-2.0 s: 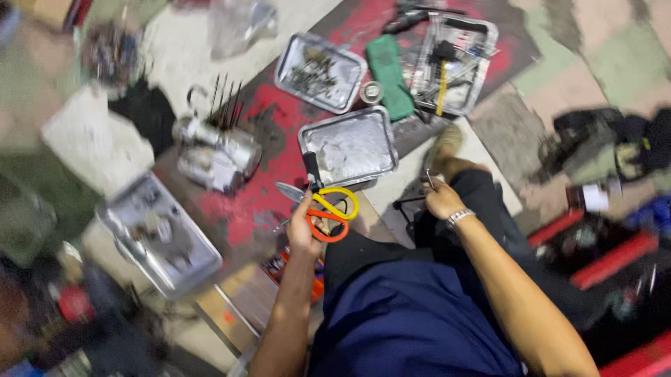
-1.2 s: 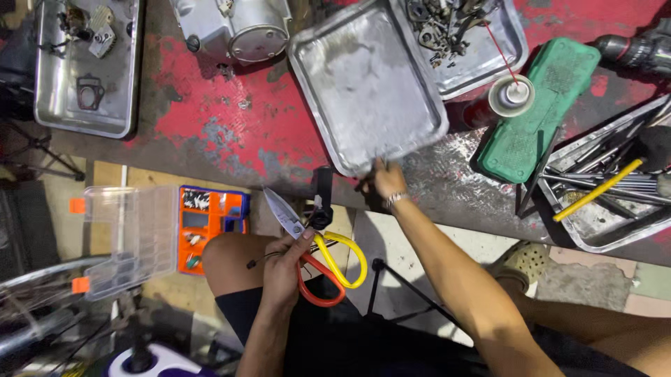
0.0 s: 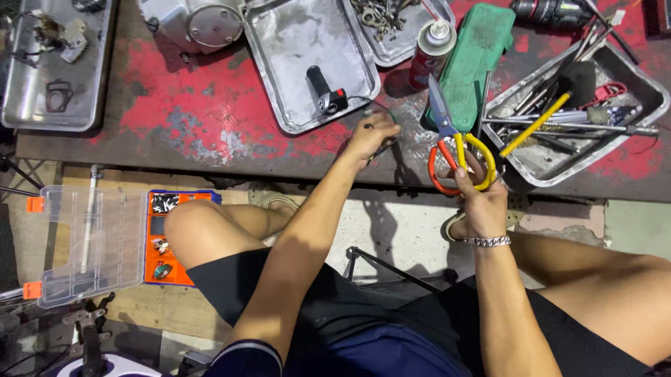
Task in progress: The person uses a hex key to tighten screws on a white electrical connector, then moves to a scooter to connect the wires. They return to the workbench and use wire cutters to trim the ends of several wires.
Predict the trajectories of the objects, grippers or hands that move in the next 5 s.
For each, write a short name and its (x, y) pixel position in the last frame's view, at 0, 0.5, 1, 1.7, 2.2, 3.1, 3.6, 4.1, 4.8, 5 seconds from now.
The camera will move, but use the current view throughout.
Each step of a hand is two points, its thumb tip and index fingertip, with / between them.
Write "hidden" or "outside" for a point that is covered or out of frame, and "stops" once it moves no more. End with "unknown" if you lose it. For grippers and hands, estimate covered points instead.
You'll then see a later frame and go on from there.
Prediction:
scissors with orange and yellow handles: (454, 147) (422, 157) (414, 142) (411, 136) (421, 160) (347, 158) (344, 155) (382, 164) (422, 147) (425, 149)
white connector with red, green and black wires: hidden (431, 218) (406, 182) (371, 132) stops
left hand: (396, 125)/(394, 119) (324, 142)/(317, 134) (343, 150)/(343, 146) (332, 175)/(321, 167) (327, 128)/(318, 119) (320, 144)/(323, 144) (315, 142)/(320, 143) (282, 123)/(281, 122) (345, 126)/(345, 121) (344, 131)/(351, 115)
right hand: (457, 170)/(463, 151) (429, 175)/(432, 166) (436, 164)/(431, 162) (416, 168)/(435, 133) (420, 186)/(425, 163) (345, 157)/(358, 171) (344, 154)/(353, 170) (377, 158)/(398, 142) (420, 170)/(440, 140) (419, 174)/(444, 141)

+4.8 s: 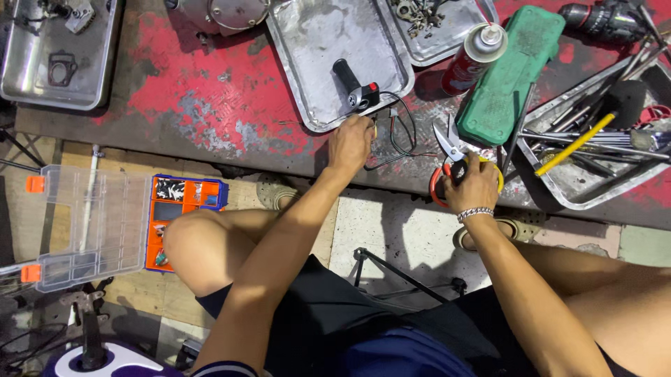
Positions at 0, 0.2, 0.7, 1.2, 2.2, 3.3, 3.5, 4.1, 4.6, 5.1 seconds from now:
white connector with red, green and black wires: (395, 136) (395, 136) (395, 136) (400, 116) (414, 231) (445, 267) (448, 268) (454, 233) (402, 200) (389, 188)
left hand: (373, 129)/(373, 124) (371, 134)/(379, 118) (378, 127)/(381, 114) (421, 146)/(420, 140) (408, 168)/(410, 169) (411, 177)/(416, 183) (412, 179)/(416, 185) (395, 213)/(382, 220) (410, 191)/(408, 204) (381, 160)/(390, 162)
right hand: (446, 180)/(471, 150) (445, 184)/(475, 152) (436, 187)/(443, 174) (433, 182)/(441, 172) (423, 205)/(415, 202) (433, 210)/(421, 220) (434, 211)/(421, 223) (474, 180)/(459, 186) (414, 203)/(405, 191) (394, 215)/(388, 222)

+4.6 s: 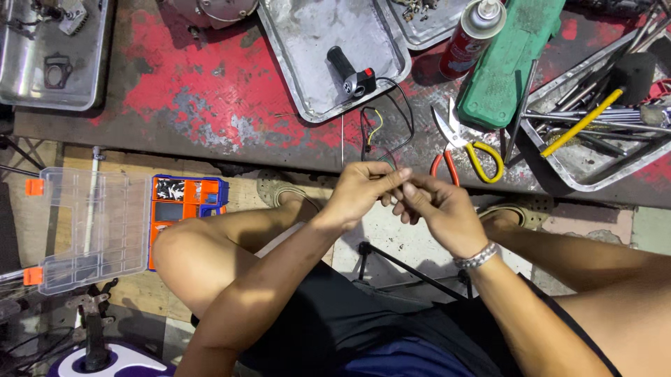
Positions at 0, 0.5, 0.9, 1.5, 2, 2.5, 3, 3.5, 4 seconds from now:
white connector with red, green and black wires: (397, 186) (383, 175) (369, 158) (372, 156) (381, 179) (389, 194) (408, 166) (407, 177) (405, 171)
left hand: (404, 175)/(403, 190) (373, 145)/(383, 147) (370, 146)/(380, 140) (364, 142)/(368, 140) (373, 152)/(375, 150) (398, 191)/(399, 191) (388, 176)/(391, 174) (399, 185)/(397, 178) (390, 173)/(387, 172)
right hand: (409, 187)/(399, 176) (389, 202)/(383, 210) (413, 184)/(420, 171) (404, 170)/(411, 155) (383, 199)/(375, 213) (409, 179)/(407, 174) (439, 154)/(437, 155) (429, 168)/(430, 167) (436, 159)/(437, 157)

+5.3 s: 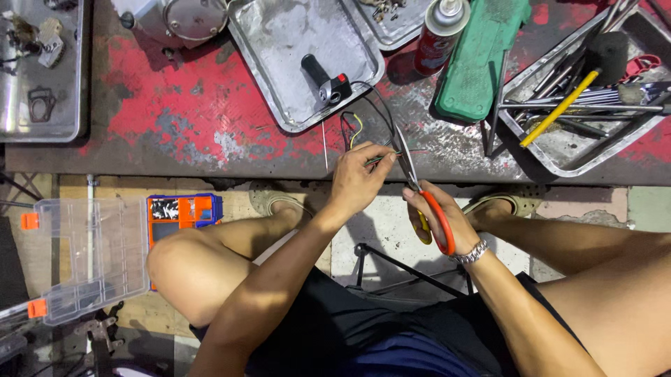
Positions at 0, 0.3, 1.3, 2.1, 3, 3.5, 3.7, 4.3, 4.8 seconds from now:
scissors with orange and yellow handles: (418, 194) (434, 186) (441, 155) (449, 175) (418, 195) stops
white connector with red, green and black wires: (380, 160) (400, 150) (400, 180) (394, 199) (361, 184) (356, 185) (355, 184) (356, 185) (374, 198)
left hand: (393, 155)/(392, 151) (411, 147)/(409, 145) (399, 176)/(398, 174) (391, 189)/(396, 187) (383, 178)/(381, 171) (379, 177)/(377, 174) (378, 175)/(378, 172) (381, 176)/(378, 171) (373, 186)/(381, 179)
right hand: (406, 191)/(410, 206) (416, 183)/(423, 196) (409, 173)/(424, 152) (418, 196)/(427, 174) (399, 209)/(418, 184) stops

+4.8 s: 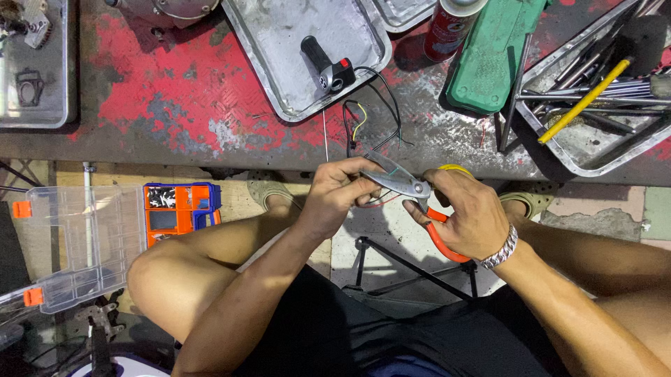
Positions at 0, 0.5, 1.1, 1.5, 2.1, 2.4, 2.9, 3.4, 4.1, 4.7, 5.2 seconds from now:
scissors with orange and yellow handles: (425, 197) (423, 201) (415, 206) (445, 169) (450, 138) (450, 138) (450, 138) (447, 142) (471, 190) (468, 194) (430, 218)
black throttle grip with red button and cable: (327, 66) (327, 66) (327, 66) (327, 66) (327, 66) (327, 66) (325, 64) (324, 69) (323, 81) (324, 73) (324, 71)
white connector with red, green and black wires: (375, 199) (378, 203) (381, 209) (392, 185) (383, 177) (402, 197) (397, 129) stops
left hand: (375, 183)/(384, 176) (373, 187)/(384, 191) (384, 180)/(393, 180) (372, 162)/(383, 155) (386, 169)/(388, 164) (389, 166)/(388, 162) (362, 106)/(362, 98) (329, 109)/(334, 104) (347, 122)/(354, 113) (361, 129)/(366, 115) (366, 133)/(371, 125)
right hand: (406, 207)/(422, 179) (403, 211)/(418, 182) (410, 216)/(399, 215) (441, 177)/(456, 150) (399, 186)/(397, 162) (401, 183)/(401, 180) (426, 105)/(422, 106) (434, 172)/(472, 128) (460, 170)/(465, 152) (471, 199)/(455, 161) (425, 216)/(417, 190)

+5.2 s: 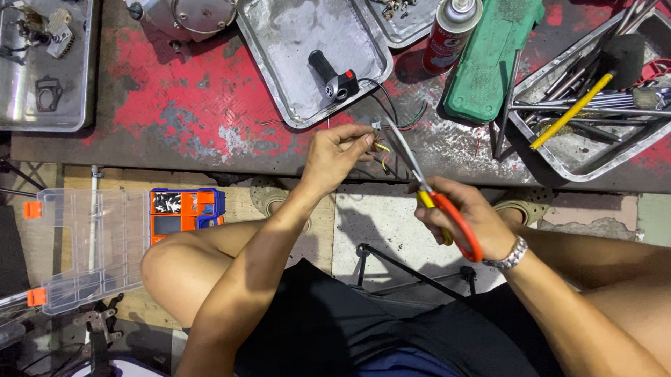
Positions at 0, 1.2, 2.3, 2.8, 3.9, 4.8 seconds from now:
scissors with orange and yellow handles: (430, 196) (410, 174) (410, 168) (404, 167) (397, 188) (399, 185)
left hand: (369, 138)/(374, 131) (380, 159)/(379, 155) (379, 162)/(380, 155) (373, 171)/(379, 163) (374, 166)/(382, 166) (369, 159)/(378, 162)
right hand: (425, 215)/(417, 192) (399, 199)/(421, 170) (402, 198)/(421, 168) (404, 200)/(421, 165) (396, 217)/(399, 204) (397, 210)/(406, 188)

